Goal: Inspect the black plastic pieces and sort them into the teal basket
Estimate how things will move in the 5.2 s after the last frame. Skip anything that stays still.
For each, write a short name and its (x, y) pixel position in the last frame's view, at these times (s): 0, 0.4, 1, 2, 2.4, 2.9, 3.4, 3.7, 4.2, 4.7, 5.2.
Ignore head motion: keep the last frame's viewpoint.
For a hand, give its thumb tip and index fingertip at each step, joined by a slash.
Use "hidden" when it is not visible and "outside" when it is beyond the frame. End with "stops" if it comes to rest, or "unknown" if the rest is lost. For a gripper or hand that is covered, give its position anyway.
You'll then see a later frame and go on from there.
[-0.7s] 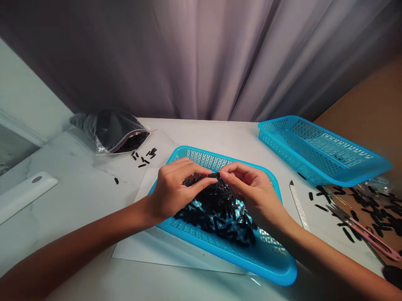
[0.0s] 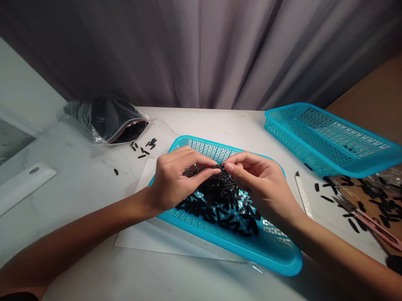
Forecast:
left hand: (220, 169)/(216, 166) (220, 168)/(216, 165) (217, 166)/(215, 167) (219, 166)/(218, 165) (218, 167)/(216, 166) (220, 168)/(215, 167) (234, 206)/(240, 183) (224, 183)/(228, 185) (219, 168)/(220, 161) (216, 165)/(216, 157) (217, 167)/(217, 159)
right hand: (224, 163)/(224, 167) (227, 163)/(226, 167) (223, 166)/(219, 165) (224, 167)/(221, 163) (224, 168)/(224, 165) (224, 167)/(224, 165) (242, 144)/(222, 157) (240, 146)/(213, 158) (224, 163)/(221, 160) stops

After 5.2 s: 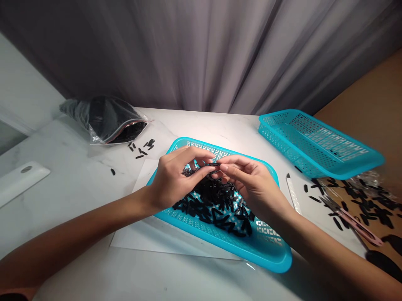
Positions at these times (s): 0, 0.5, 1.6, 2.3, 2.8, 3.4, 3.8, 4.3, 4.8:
left hand: (214, 167)/(214, 159) (214, 167)/(213, 160) (214, 169)/(214, 170) (219, 171)/(216, 172) (216, 170)/(214, 172) (217, 171)/(214, 169) (217, 170)/(216, 170) (207, 164)/(213, 154) (204, 197)/(202, 173)
right hand: (219, 164)/(218, 162) (221, 163)/(220, 165) (222, 166)/(216, 172) (222, 169)/(227, 179) (220, 167)/(223, 177) (222, 165)/(225, 176) (222, 166)/(224, 175) (220, 163)/(217, 164) (206, 190)/(197, 172)

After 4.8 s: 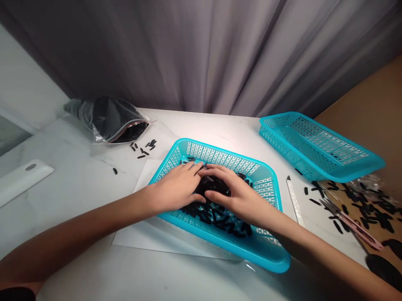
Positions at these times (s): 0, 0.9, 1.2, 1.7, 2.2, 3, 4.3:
handful of black plastic pieces: (144, 148) (144, 148) (144, 148) (142, 154) (125, 163) (120, 161) (129, 160)
left hand: (205, 198)/(204, 174) (147, 168)/(150, 142) (146, 171)/(149, 145) (149, 157)/(150, 151) (136, 170)/(137, 153) (127, 166)/(131, 156) (133, 163)/(138, 151)
right hand: (207, 191)/(199, 173) (215, 206)/(206, 184) (217, 239)/(199, 218) unknown

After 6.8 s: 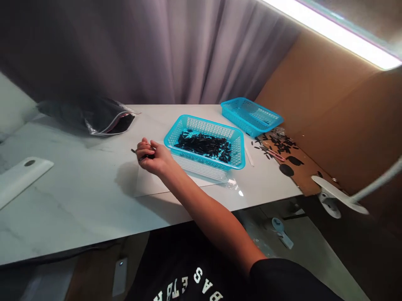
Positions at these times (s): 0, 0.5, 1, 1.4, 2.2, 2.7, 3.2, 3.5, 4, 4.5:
handful of black plastic pieces: (146, 153) (168, 143) (192, 132) (211, 123) (215, 124) (215, 123) (215, 125) (209, 138) (209, 132) (210, 133)
small black plastic piece: hidden (131, 150) (154, 135) (195, 118) (202, 124) (201, 123) hidden hidden hidden hidden
right hand: (148, 145)/(146, 141) (124, 256)/(134, 275) unknown

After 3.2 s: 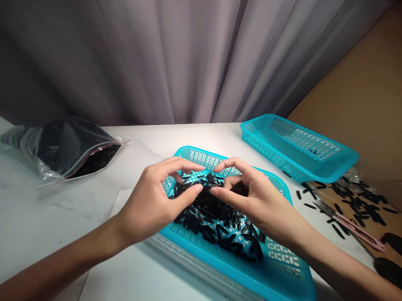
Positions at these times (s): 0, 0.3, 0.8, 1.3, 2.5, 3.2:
handful of black plastic pieces: (239, 189) (224, 217) (226, 209) (228, 207) (241, 192) (245, 190)
small black plastic piece: hidden hidden (213, 205) (213, 201) (207, 180) (209, 181)
left hand: (201, 184)/(206, 174) (221, 215)/(227, 213) (208, 203)/(215, 201) (215, 204)/(216, 204) (203, 181)/(205, 179) (200, 184)/(206, 184)
right hand: (212, 188)/(215, 174) (212, 224)/(198, 195) (199, 223)/(198, 195) (206, 210)/(200, 185) (210, 183)/(210, 193) (214, 180)/(213, 190)

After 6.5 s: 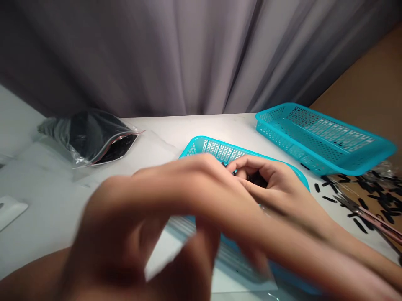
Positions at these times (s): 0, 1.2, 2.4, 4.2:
handful of black plastic pieces: (258, 179) (266, 180) (255, 186) (344, 139)
left hand: (182, 152)/(173, 163) (219, 174)/(222, 173) (220, 175)/(225, 177) (227, 183)/(232, 175)
right hand: (227, 176)/(226, 178) (230, 174)/(232, 176) (223, 185)/(224, 174) (261, 153)/(252, 145)

